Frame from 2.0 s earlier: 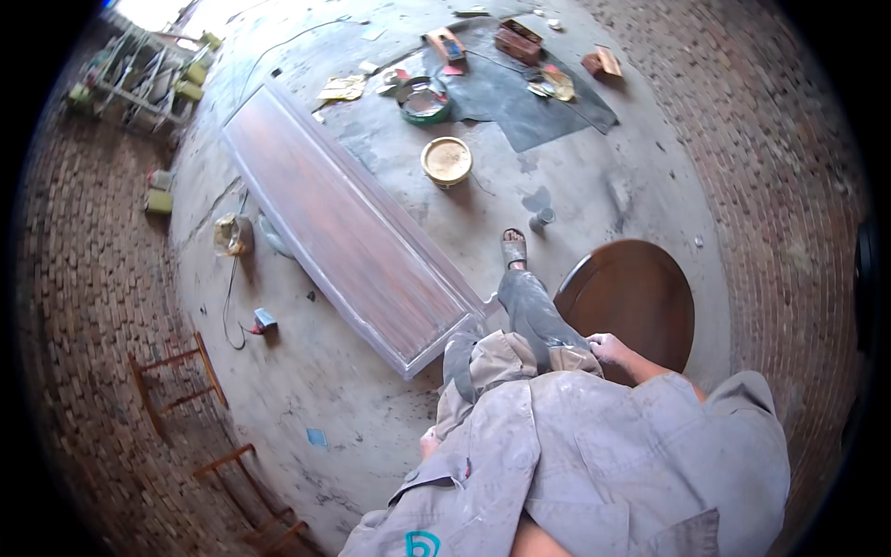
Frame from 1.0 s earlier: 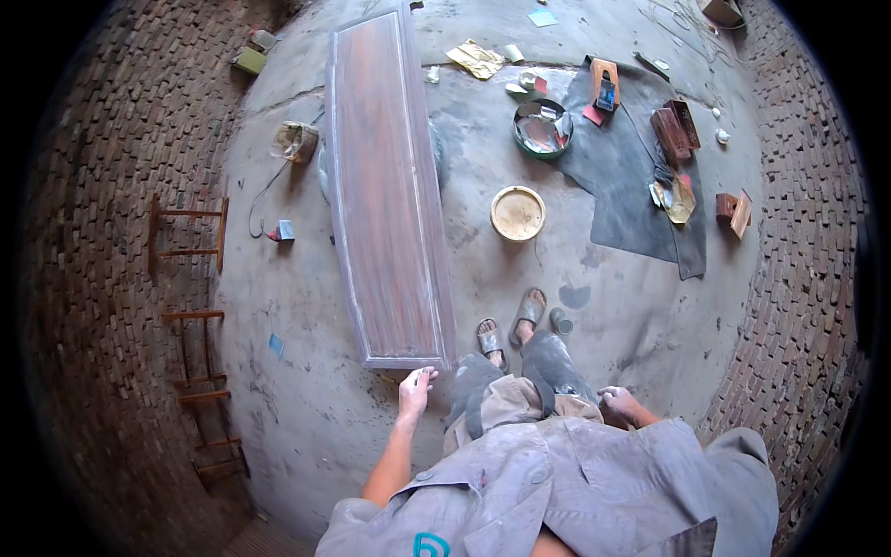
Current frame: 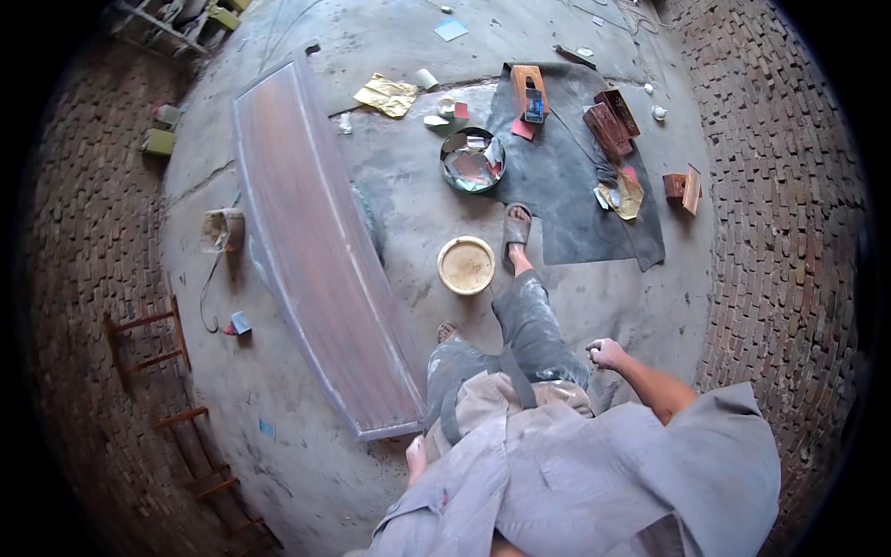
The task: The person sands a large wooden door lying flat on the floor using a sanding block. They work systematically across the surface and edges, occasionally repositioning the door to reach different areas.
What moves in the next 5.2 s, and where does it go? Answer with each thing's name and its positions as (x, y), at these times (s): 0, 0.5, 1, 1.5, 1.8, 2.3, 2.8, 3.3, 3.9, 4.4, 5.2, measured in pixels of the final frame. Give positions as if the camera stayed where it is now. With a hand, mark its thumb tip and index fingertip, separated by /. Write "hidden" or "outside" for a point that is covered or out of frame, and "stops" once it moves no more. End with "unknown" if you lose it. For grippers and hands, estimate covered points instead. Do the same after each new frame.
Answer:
red sanding sponge with white back: hidden hidden hidden (497, 163) (487, 169) (466, 238) (440, 341) (448, 379) (455, 415) (455, 464) (408, 478)
left hand: (426, 434)/(427, 438) (506, 389)/(510, 399) (524, 384)/(527, 397) (530, 389)/(533, 401) (529, 392)/(531, 404) (438, 242)/(461, 246) (440, 342)/(442, 339) (433, 369)/(442, 336) (450, 411)/(446, 398) (446, 468)/(438, 458) (401, 474)/(407, 463)
right hand: (593, 349)/(587, 346) (556, 188)/(557, 188) (488, 175)/(482, 169) (505, 166)/(508, 161) (500, 172)/(498, 175) (481, 220)/(470, 216) (430, 321)/(435, 332) (421, 317)/(402, 314) (467, 422)/(446, 426) (450, 467)/(438, 470) (418, 491)/(389, 493)

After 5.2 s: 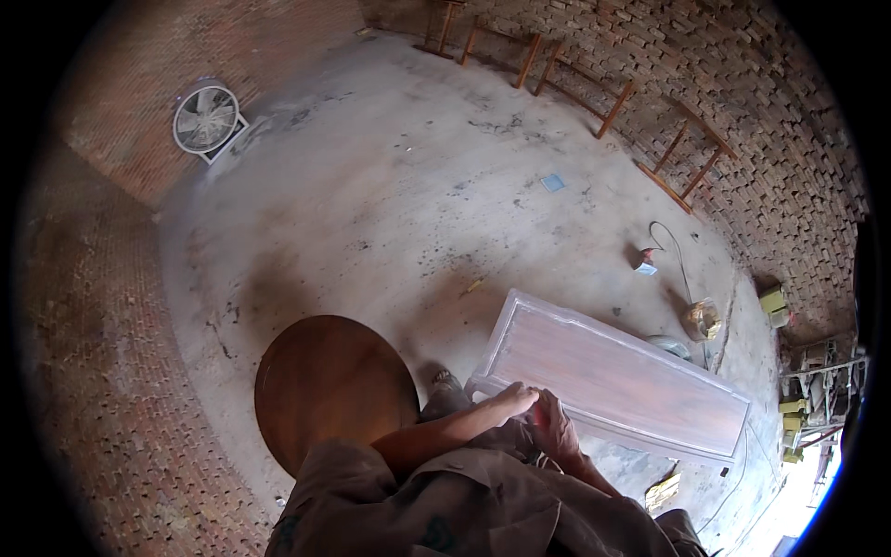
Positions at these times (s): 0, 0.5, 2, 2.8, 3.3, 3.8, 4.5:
red sanding sponge with white back: (536, 411) hidden (448, 357) (509, 388) (517, 391) (570, 418) (587, 428)
left hand: (535, 397)/(534, 404) (409, 331)/(409, 336) (478, 180)/(474, 185) (521, 238)/(530, 234) (546, 261)/(552, 259) (560, 263)/(563, 260) (563, 264)/(565, 260)
right hand: (529, 422)/(547, 390) (511, 379)/(504, 377) (451, 356)/(447, 359) (511, 385)/(514, 390) (508, 386)/(522, 398) (560, 414)/(575, 423) (575, 424)/(590, 429)

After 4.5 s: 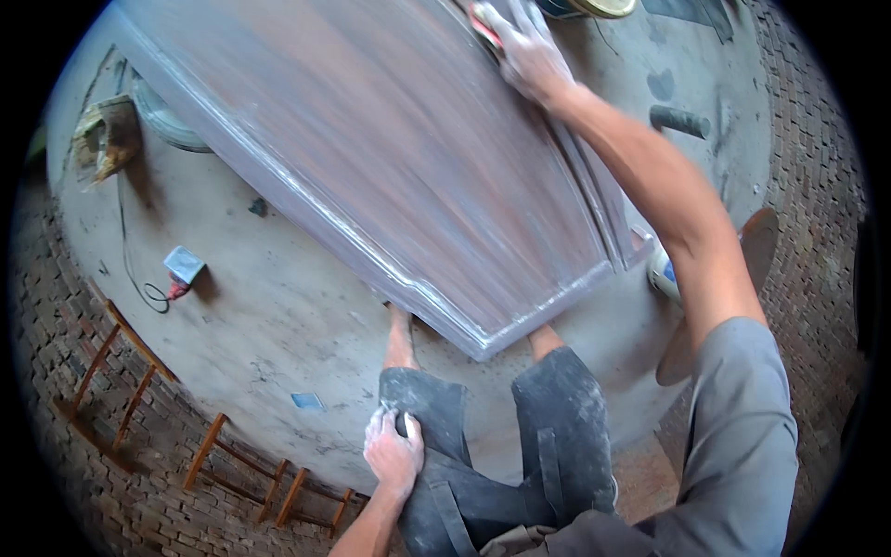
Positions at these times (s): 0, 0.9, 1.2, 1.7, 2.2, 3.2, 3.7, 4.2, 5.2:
red sanding sponge with white back: (489, 29) (639, 305) (623, 260) (635, 245) (618, 230) (533, 114) (611, 278) (575, 283) (526, 323)
left hand: (410, 419)/(395, 413) (408, 421)/(394, 414) (408, 421)/(394, 414) (411, 421)/(398, 415) (412, 423)/(399, 417) (415, 419)/(400, 414) (395, 422)/(383, 414) stops
right hand: (510, 58)/(486, 21) (619, 309)/(638, 290) (604, 261)/(627, 248) (610, 253)/(633, 234) (597, 241)/(610, 211) (545, 145)/(524, 106) (596, 287)/(602, 267) (557, 293)/(578, 274) (536, 323)/(534, 306)

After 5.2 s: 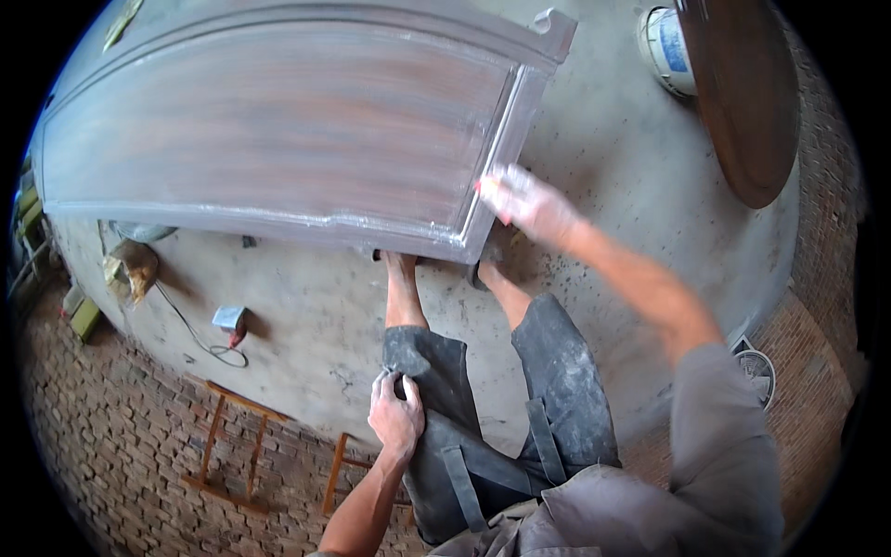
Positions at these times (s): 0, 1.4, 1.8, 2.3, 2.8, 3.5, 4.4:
red sanding sponge with white back: (496, 196) (413, 225) (360, 209) (220, 189) (189, 177) (312, 208) (170, 190)
left hand: (406, 379)/(396, 374) (390, 404)/(382, 399) (388, 405)/(382, 401) (384, 404)/(379, 400) (375, 403)/(371, 399) (375, 402)/(374, 398) (257, 373)/(266, 375)
right hand: (514, 190)/(487, 172) (445, 245)/(412, 226) (381, 228)/(350, 212) (252, 201)/(222, 192) (216, 190)/(193, 183) (322, 214)/(286, 203) (182, 199)/(163, 193)

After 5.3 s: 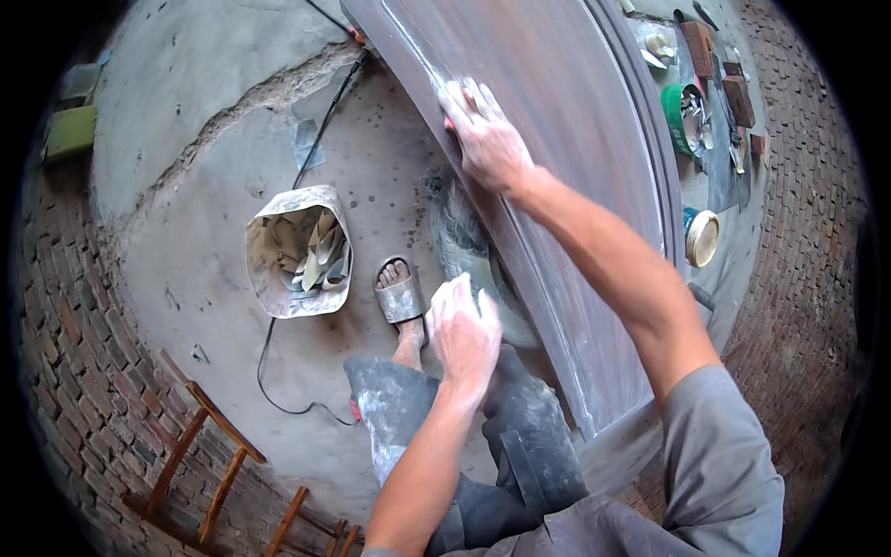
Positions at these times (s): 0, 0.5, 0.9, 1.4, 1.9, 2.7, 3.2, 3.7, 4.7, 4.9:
red sanding sponge with white back: (462, 109) (459, 92) (481, 163) (647, 204) (661, 290) (661, 255) (679, 347) (692, 347) (658, 195) (660, 204)
left hand: (480, 295)/(462, 275) (451, 120)/(425, 99) (418, 110)/(394, 89) (408, 115)/(394, 90) (364, 201)/(338, 170) (466, 183)/(453, 166) (382, 212)/(370, 203) (376, 207)/(365, 210) (380, 241)/(363, 246) (387, 240)/(369, 247)
right hand: (456, 130)/(449, 99) (449, 117)/(431, 81) (482, 190)/(471, 154) (639, 208)/(649, 196) (656, 290)/(657, 283) (653, 260)/(662, 249) (679, 341)/(680, 339) (689, 338)/(694, 333) (656, 201)/(656, 177) (660, 210)/(660, 187)

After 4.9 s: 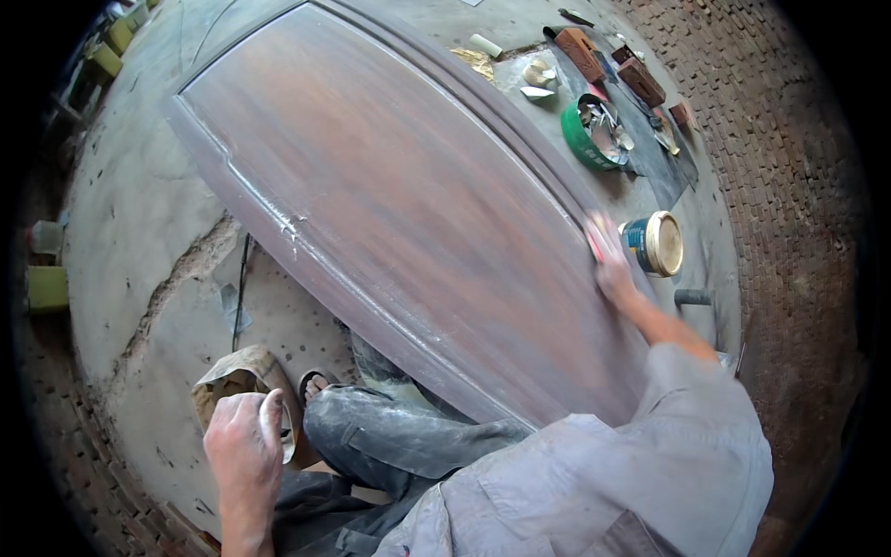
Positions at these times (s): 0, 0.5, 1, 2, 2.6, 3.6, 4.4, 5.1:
red sanding sponge with white back: (597, 238) (613, 263) (591, 235) (490, 138) (319, 226) (346, 252) (393, 305) (247, 140)
left hand: (276, 398)/(266, 406) (275, 415)/(268, 424) (288, 400)/(277, 407) (277, 368)/(264, 392) (302, 353)/(281, 381) (300, 364)/(278, 393) (300, 385)/(276, 413) (317, 423)/(290, 443)
right hand: (601, 245)/(589, 221) (616, 271)/(599, 247) (596, 252)/(579, 228) (488, 146)/(480, 141) (336, 245)/(301, 223) (364, 279)/(323, 251) (402, 329)/(371, 304) (250, 156)/(229, 141)

